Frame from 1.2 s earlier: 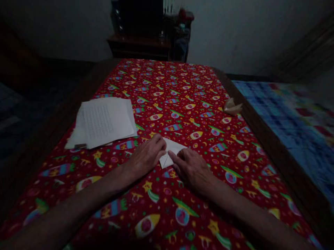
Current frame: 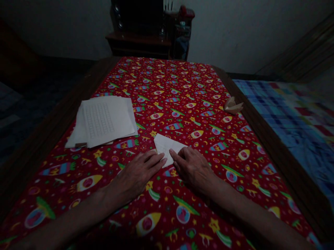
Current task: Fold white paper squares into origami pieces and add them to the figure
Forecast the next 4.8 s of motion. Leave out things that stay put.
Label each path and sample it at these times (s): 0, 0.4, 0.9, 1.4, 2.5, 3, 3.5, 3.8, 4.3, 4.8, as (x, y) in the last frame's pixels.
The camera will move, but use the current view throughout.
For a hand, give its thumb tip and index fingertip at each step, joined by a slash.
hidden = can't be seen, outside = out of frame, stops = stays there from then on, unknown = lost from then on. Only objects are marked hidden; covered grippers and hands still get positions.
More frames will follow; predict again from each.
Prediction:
left hand: (146, 170)/(166, 161) (144, 175)/(165, 166) (151, 170)/(165, 164) (153, 170)/(167, 162) (153, 172)/(166, 168) (151, 172)/(165, 169) (161, 167)/(164, 168) (168, 156)/(168, 147) (167, 156)/(169, 138) (168, 156)/(170, 139)
right hand: (177, 163)/(170, 153) (176, 163)/(170, 153) (174, 159)/(176, 152) (175, 152)/(177, 155) (171, 178)/(164, 161) (173, 184)/(169, 162) (181, 165)/(180, 163) (180, 153)/(187, 147) (184, 153)/(189, 152) (183, 154)/(184, 153)

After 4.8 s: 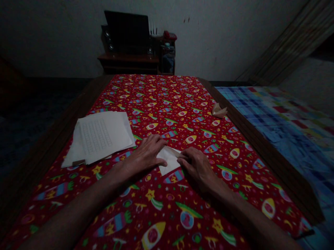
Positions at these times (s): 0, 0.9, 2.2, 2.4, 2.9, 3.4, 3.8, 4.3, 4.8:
folded white origami paper: (169, 158) (168, 159) (168, 159) (168, 159) (169, 157) (175, 152) (167, 151) (165, 160) (168, 160)
left hand: (167, 163)/(167, 147) (163, 153)/(164, 155) (147, 172)/(162, 159) (149, 169)/(158, 156) (171, 173)/(174, 158) (172, 165)/(180, 158) (166, 156)/(162, 148) (154, 155)/(147, 143) (155, 152)/(157, 154)
right hand: (180, 159)/(182, 159) (181, 164)/(179, 165) (184, 185)/(178, 165) (187, 184)/(180, 167) (191, 177)/(183, 168) (195, 164)/(190, 153) (178, 154)/(177, 155) (174, 159)/(181, 159) (179, 151)/(180, 154)

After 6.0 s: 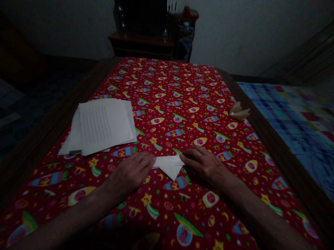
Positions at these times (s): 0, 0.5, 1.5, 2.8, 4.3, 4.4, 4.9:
folded white origami paper: (170, 166) (173, 166) (171, 165) (167, 167) (165, 179) (165, 179) (166, 174)
left hand: (147, 168)/(156, 161) (168, 180)/(175, 160) (153, 179)/(159, 161) (158, 161)/(157, 163) (164, 171)/(172, 170) (164, 172)/(168, 174) (157, 169)/(159, 171)
right hand: (187, 165)/(179, 158) (186, 165)/(179, 159) (181, 182)/(182, 160) (172, 170)/(171, 157) (170, 169)/(171, 172) (170, 169)/(171, 172) (174, 176)/(171, 171)

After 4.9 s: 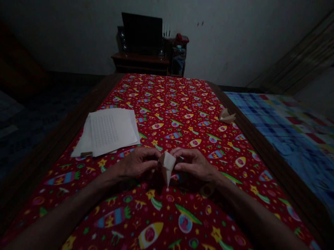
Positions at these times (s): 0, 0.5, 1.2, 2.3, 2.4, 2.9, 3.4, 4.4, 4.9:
folded white origami paper: (167, 167) (167, 163) (167, 168) (166, 163) (168, 164) (168, 165) (168, 166) (169, 167) (171, 156)
left hand: (160, 164)/(161, 166) (161, 158)/(161, 159) (161, 162)/(160, 162) (158, 161)/(168, 153) (156, 162)/(171, 153) (161, 173)/(169, 162) (163, 167)/(164, 171) (162, 174)/(170, 161) (167, 165)/(172, 160)
right hand: (174, 168)/(171, 164) (175, 162)/(174, 163) (177, 154)/(175, 153) (174, 168)/(175, 168) (177, 163)/(178, 162) (175, 169)/(174, 166) (174, 175)/(169, 171) (176, 174)/(173, 169) (178, 164)/(176, 162)

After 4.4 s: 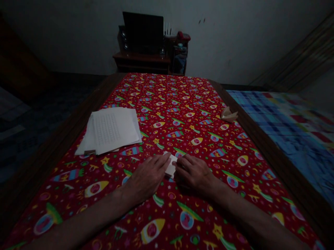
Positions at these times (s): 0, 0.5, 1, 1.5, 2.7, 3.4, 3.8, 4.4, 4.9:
folded white origami paper: (170, 165) (173, 154) (173, 153) (173, 154) (172, 155) (173, 157) stops
left hand: (163, 172)/(172, 159) (168, 163)/(173, 158) (169, 163)/(172, 160) (168, 158)/(173, 157) (166, 157)/(167, 159) (167, 155)/(164, 158) (166, 154)/(161, 157) (162, 152)/(165, 148) (161, 166)/(177, 154)
right hand: (177, 172)/(174, 167) (179, 162)/(177, 160) (179, 161)/(177, 162) (179, 158)/(178, 155) (179, 160)/(179, 162) (182, 155)/(182, 159) (180, 152)/(183, 155) (178, 151)/(181, 153) (181, 152)/(184, 156)

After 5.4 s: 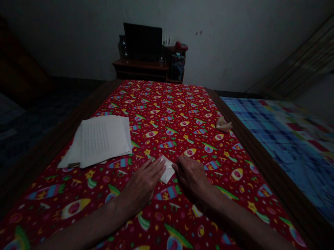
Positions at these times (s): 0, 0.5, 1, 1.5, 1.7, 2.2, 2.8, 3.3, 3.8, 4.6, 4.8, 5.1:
left hand: (152, 179)/(168, 169) (148, 182)/(167, 170) (139, 183)/(156, 172) (160, 161)/(158, 161) (161, 161)/(157, 164) (163, 158)/(161, 166) (163, 161)/(164, 150) (161, 171)/(157, 173) (162, 173)/(159, 171) (163, 181)/(163, 170) (162, 177)/(163, 171) (165, 176)/(163, 170)
right hand: (176, 166)/(179, 169) (178, 166)/(177, 171) (178, 167)/(177, 171) (177, 167)/(175, 167) (176, 167)/(176, 168) (164, 176)/(163, 167) (173, 160)/(168, 164) (174, 169)/(172, 171) (173, 171)/(171, 172) (172, 178)/(167, 174) (172, 174)/(170, 174) (169, 181)/(167, 174)

